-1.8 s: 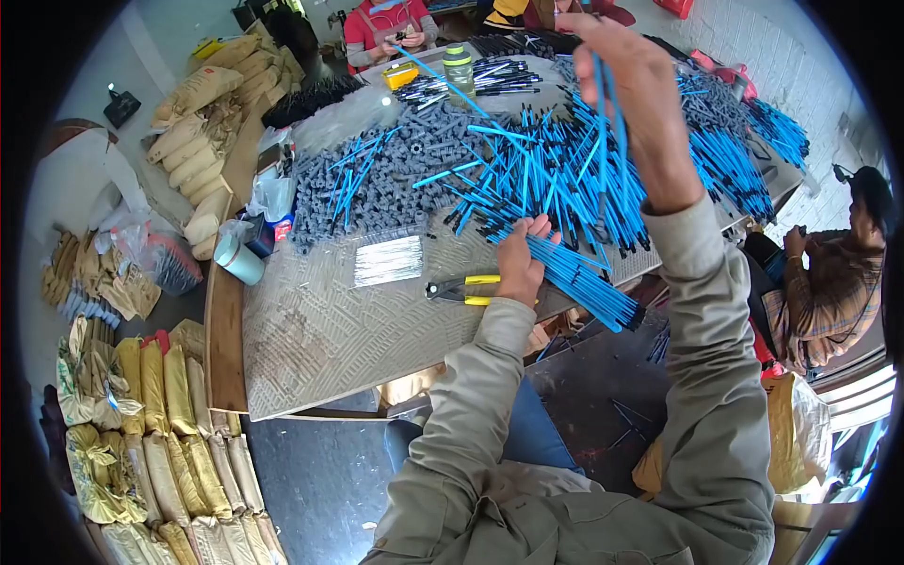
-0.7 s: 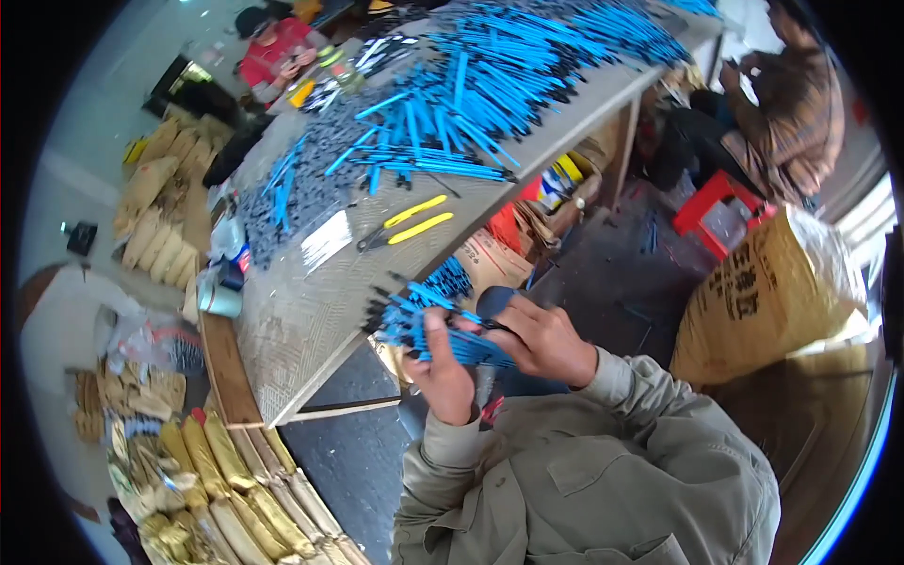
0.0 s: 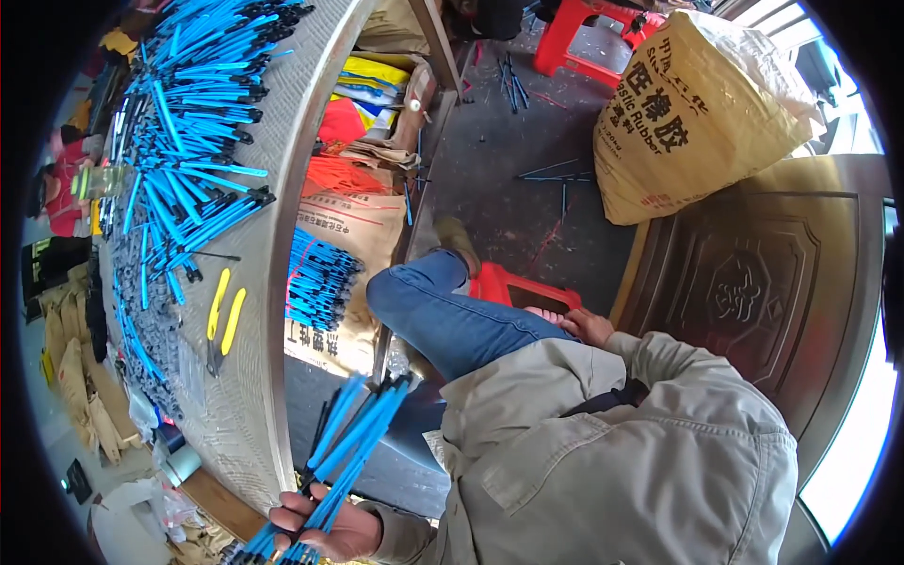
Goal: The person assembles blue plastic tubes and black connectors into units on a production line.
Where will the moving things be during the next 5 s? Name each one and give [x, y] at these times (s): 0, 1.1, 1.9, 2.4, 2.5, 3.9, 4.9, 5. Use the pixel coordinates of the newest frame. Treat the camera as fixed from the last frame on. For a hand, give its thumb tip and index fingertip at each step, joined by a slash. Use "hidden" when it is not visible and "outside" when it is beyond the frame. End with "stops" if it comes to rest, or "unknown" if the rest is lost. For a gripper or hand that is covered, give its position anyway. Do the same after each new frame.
large bundle of blue tubes with black connectors: [328, 473] [355, 221] [319, 324] [332, 292] [340, 269] [390, 209] [444, 313] [410, 331]
small bunch of blue tubes with black tips: [511, 82] [511, 82] [511, 82] [527, 107] [516, 111] [436, 156] [148, 155] [141, 204]
left hand: [296, 548]/[279, 541] [372, 232]/[373, 231] [325, 369]/[316, 330] [307, 295]/[310, 281] [310, 269]/[315, 254] [390, 224]/[412, 218] [464, 332]/[470, 303] [434, 341]/[431, 315]
right hand: [560, 326]/[563, 317] [564, 339]/[570, 339] [520, 156]/[519, 159] [527, 118]/[529, 120] [505, 130]/[510, 133] [452, 202]/[453, 214] [177, 171]/[196, 147] [169, 192]/[185, 165]

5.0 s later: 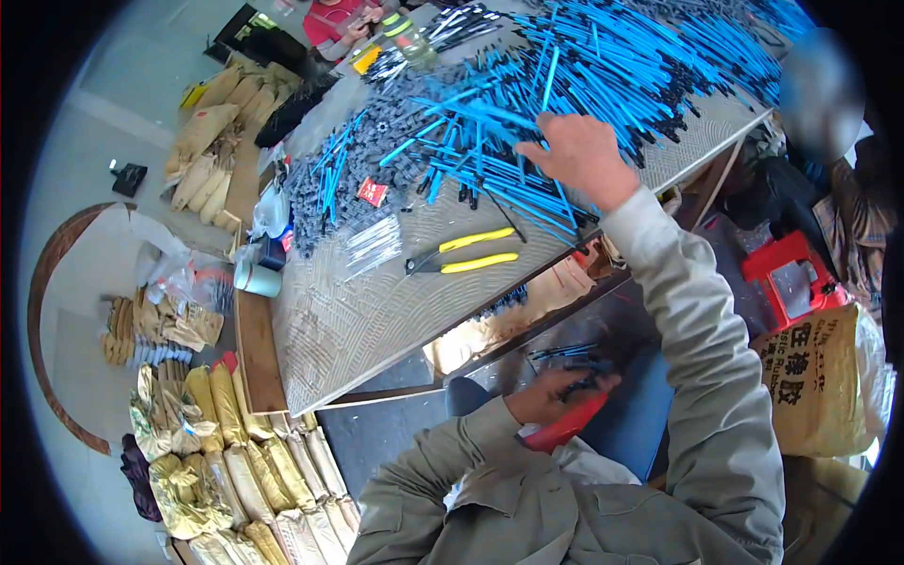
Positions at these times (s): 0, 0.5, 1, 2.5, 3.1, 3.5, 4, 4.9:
large bundle of blue tubes with black connectors: [582, 381] [482, 307] [429, 356] [499, 362] [493, 321] [477, 424] [409, 426] [366, 452]
small bunch of blue tubes with black tips: [694, 360] [694, 360] [694, 360] [610, 321] [720, 318] [586, 191] [415, 336] hidden
few blue tubes with black tips: [561, 352] [561, 352] [561, 352] [581, 338] [687, 313] [560, 198] [464, 300] hidden
left hand: [589, 400]/[605, 383] [433, 288]/[445, 272] [401, 318]/[375, 299] [490, 275]/[446, 271] [478, 313]/[480, 313] [483, 426]/[497, 415] [403, 412]/[405, 401] [355, 451]/[345, 439]
right hand: [528, 138]/[550, 135] [674, 383]/[671, 386] [648, 377]/[653, 381] [605, 347]/[603, 346] [705, 377]/[702, 374] [591, 230]/[587, 217] [496, 332]/[485, 338] [442, 476]/[444, 461]

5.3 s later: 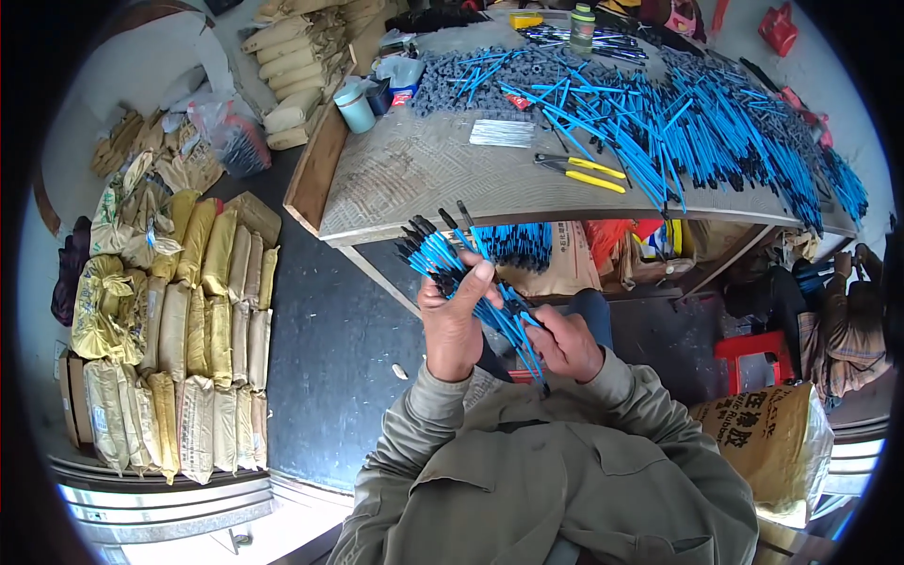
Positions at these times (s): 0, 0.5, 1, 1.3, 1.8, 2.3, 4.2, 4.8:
large bundle of blue tubes with black connectors: [473, 290] [522, 286] [519, 280] [516, 279] [493, 268] [483, 267] [541, 279] [546, 263]
small red packet: [518, 100] [518, 100] [518, 100] [518, 100] [521, 95] [527, 59] [620, 152] hidden
left hand: [488, 273]/[476, 260] [550, 294]/[553, 273] [544, 297]/[548, 283] [535, 289]/[542, 279] [516, 280]/[518, 270] [508, 283]/[513, 274] [561, 288]/[568, 281] [554, 285]/[558, 280]
right hand: [527, 332]/[528, 324] [569, 296]/[573, 269] [547, 176]/[543, 167] [521, 114]/[527, 114] [532, 103]/[540, 97] [545, 62]/[530, 68] [622, 161]/[621, 164] [737, 55]/[737, 54]

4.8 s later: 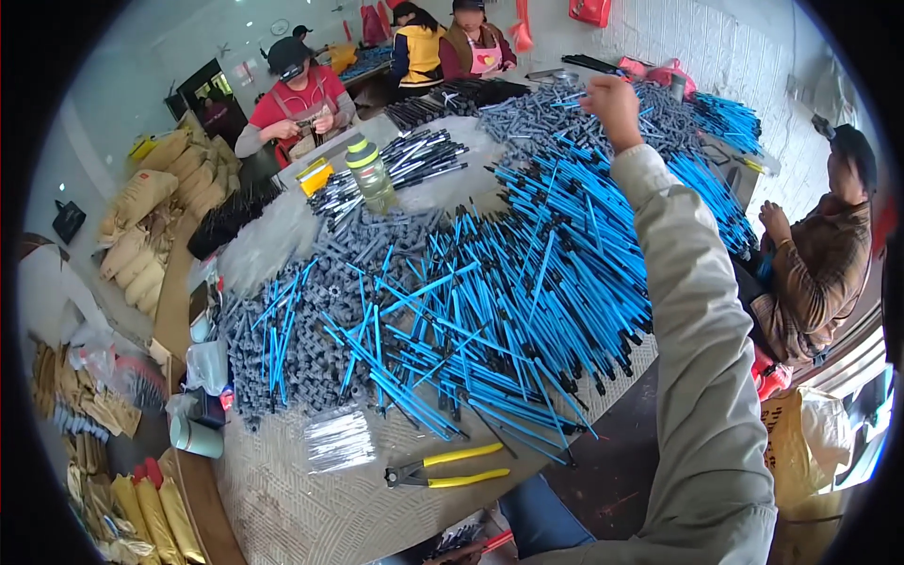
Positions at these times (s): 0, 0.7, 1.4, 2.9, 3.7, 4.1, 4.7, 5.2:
large bundle of blue tubes with black connectors: [459, 541] outside outside outside outside outside outside outside
left hand: [478, 558]/[479, 551] outside outside outside outside outside outside outside/[376, 554]
right hand: [569, 92]/[567, 90] [476, 398]/[465, 395] outside outside outside outside/[352, 556] [347, 461]/[338, 447] [330, 421]/[336, 419]

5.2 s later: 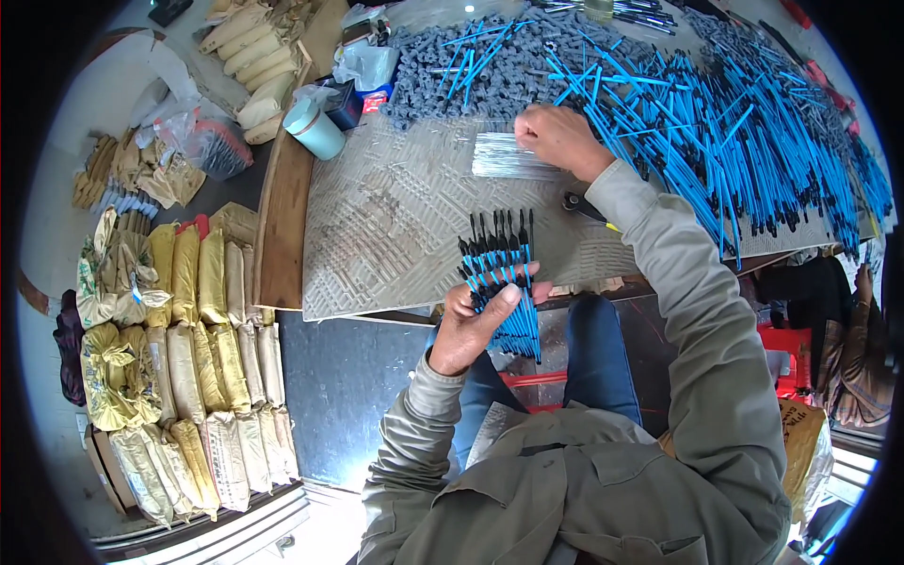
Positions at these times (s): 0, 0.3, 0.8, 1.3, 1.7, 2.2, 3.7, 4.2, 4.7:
thin metal wire: hidden hidden [527, 276] [520, 275] [515, 274] [504, 279] [496, 282] stops
left hand: [523, 295]/[531, 271] [524, 301]/[530, 274] [519, 302]/[519, 271] [519, 303]/[519, 273] [516, 304]/[516, 278] [519, 303]/[519, 277] [520, 315]/[518, 281] [534, 309]/[533, 286] [531, 306]/[540, 289]
right hand: [526, 135]/[530, 137] [558, 223]/[555, 215] [555, 281]/[548, 262] [561, 276]/[547, 261] [550, 278]/[541, 264] [548, 285]/[537, 265] [545, 293]/[531, 276] [508, 155]/[509, 151] [521, 139]/[520, 138]

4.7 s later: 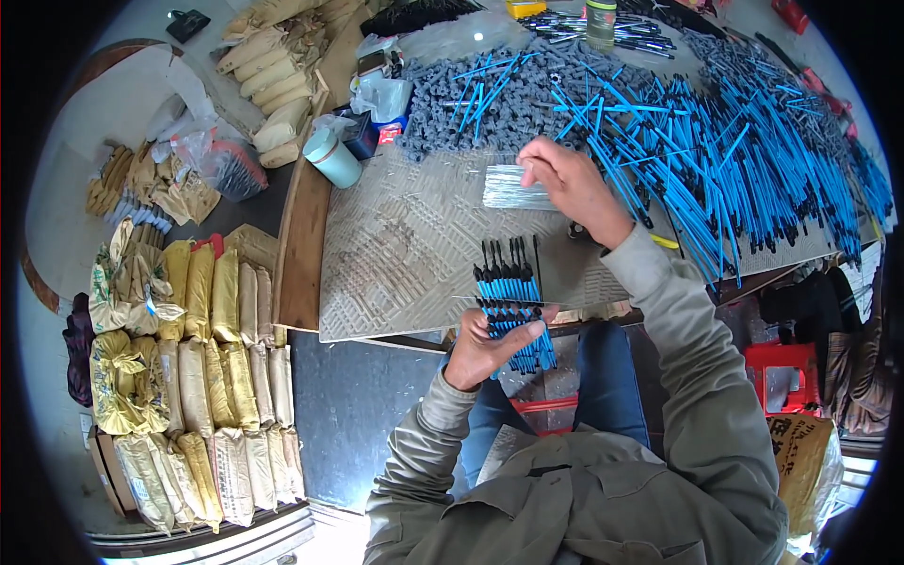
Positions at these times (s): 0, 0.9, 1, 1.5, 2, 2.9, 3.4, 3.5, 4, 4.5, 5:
thin metal wire: [501, 301] [484, 303] [485, 303] [487, 305] [482, 306] [485, 303] [486, 306] stops
thin metal wire: [520, 169] [531, 261] [530, 260] [528, 263] [533, 264] [536, 267] [528, 271] [525, 269] [525, 269] [517, 273] [506, 272]
right hand: [528, 170]/[528, 169] [572, 271]/[560, 261] [566, 270]/[558, 261] [558, 273]/[560, 265] [562, 270]/[563, 265] [556, 274]/[529, 266] [546, 277]/[537, 273] [544, 280]/[538, 276] [540, 280]/[541, 273] [536, 283]/[536, 267] [519, 287]/[511, 267]

